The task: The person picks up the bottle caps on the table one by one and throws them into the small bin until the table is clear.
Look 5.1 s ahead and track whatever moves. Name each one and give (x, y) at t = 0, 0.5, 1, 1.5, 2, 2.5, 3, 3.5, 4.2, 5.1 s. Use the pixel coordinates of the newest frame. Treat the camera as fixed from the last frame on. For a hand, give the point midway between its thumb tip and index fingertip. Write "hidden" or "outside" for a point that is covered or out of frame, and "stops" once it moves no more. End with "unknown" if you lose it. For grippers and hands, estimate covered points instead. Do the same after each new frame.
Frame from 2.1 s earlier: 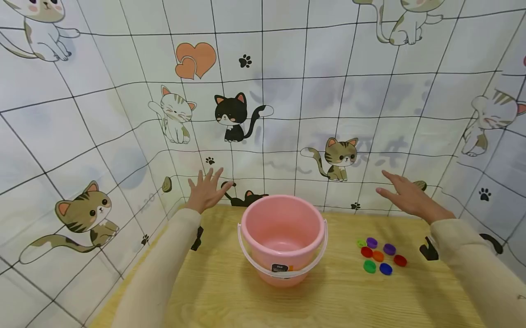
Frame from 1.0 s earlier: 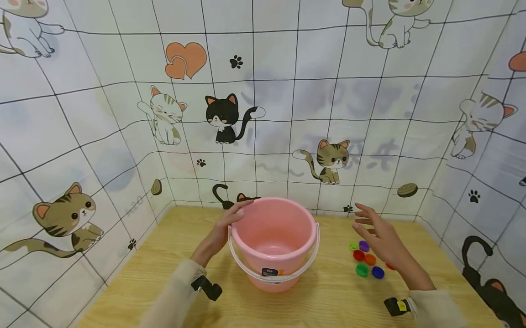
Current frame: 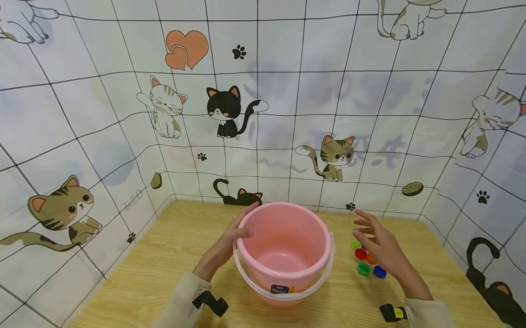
pink plastic bucket: (284, 253) (293, 267) (298, 271) stops
red bottle cap: (395, 264) (395, 264) (395, 264) (395, 264) (395, 264) (393, 263) (394, 262) (393, 262) (395, 256) (392, 246)
left hand: (258, 218) (266, 229) stops
right hand: (358, 221) (373, 227) (394, 233) (403, 247) (396, 253) (394, 256) (393, 260) (394, 261) (397, 255) (392, 245)

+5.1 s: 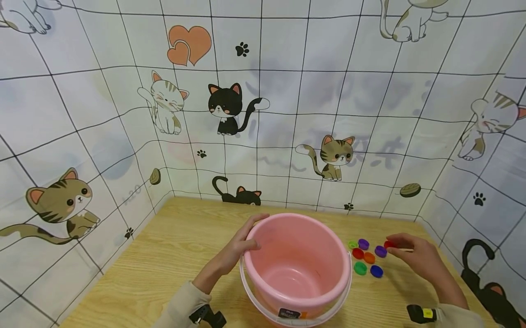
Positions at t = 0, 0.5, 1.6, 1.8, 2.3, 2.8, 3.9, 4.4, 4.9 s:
red bottle cap: (390, 245) (388, 242) (385, 236) (383, 236) (381, 234) (380, 233) (374, 233) (370, 233) (355, 236)
right hand: (390, 245) (388, 241) (384, 237) (382, 236) (380, 234) (379, 233) (374, 233) (369, 235) (354, 239)

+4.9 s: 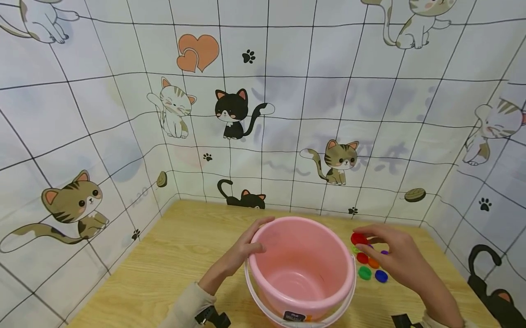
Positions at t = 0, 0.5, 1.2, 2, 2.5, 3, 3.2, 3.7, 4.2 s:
red bottle cap: (359, 239) (342, 235) (327, 221) (312, 212) (305, 211) stops
right hand: (358, 242) (341, 238) (326, 225) (311, 216) (304, 215) stops

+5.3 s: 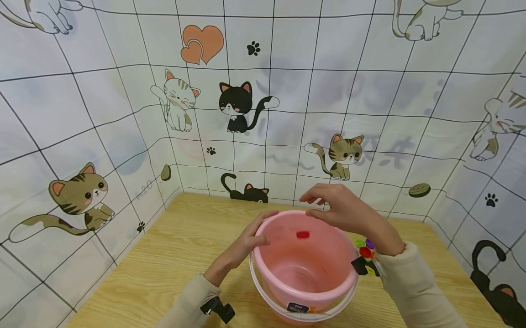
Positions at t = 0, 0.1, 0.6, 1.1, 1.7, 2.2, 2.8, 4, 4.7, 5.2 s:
red bottle cap: (302, 234) (301, 269) stops
right hand: (308, 209) (307, 210) (312, 210) (345, 214) (375, 235) (383, 251) (384, 257) (386, 266) stops

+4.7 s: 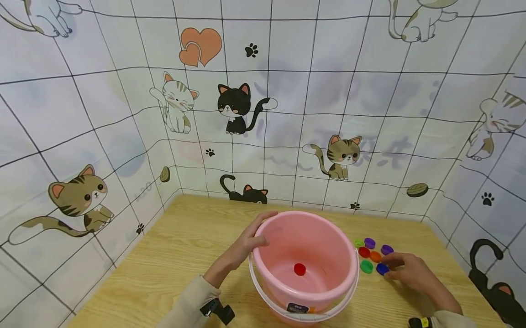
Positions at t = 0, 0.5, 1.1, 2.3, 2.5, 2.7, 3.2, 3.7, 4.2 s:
blue bottle cap: (382, 269) (382, 268) (382, 267) (384, 260) (384, 259) (384, 258) (383, 253) (382, 248) (382, 244)
right hand: (385, 269) (382, 269) (382, 267) (383, 260) (383, 259) (383, 257) (381, 254) (381, 250) (380, 246)

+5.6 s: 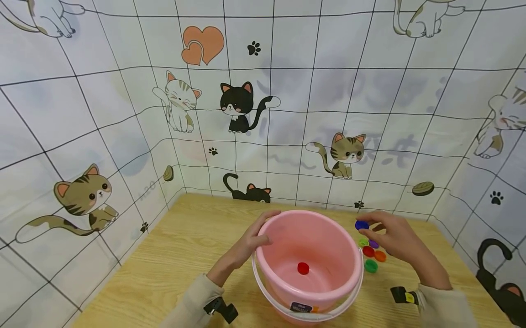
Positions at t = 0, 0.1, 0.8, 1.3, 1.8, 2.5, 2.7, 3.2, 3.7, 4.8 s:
blue bottle cap: (362, 225) (360, 222) (344, 204) (335, 196) (327, 193) (317, 194) stops
right hand: (361, 227) (360, 224) (343, 206) (335, 199) (327, 197) (318, 198) stops

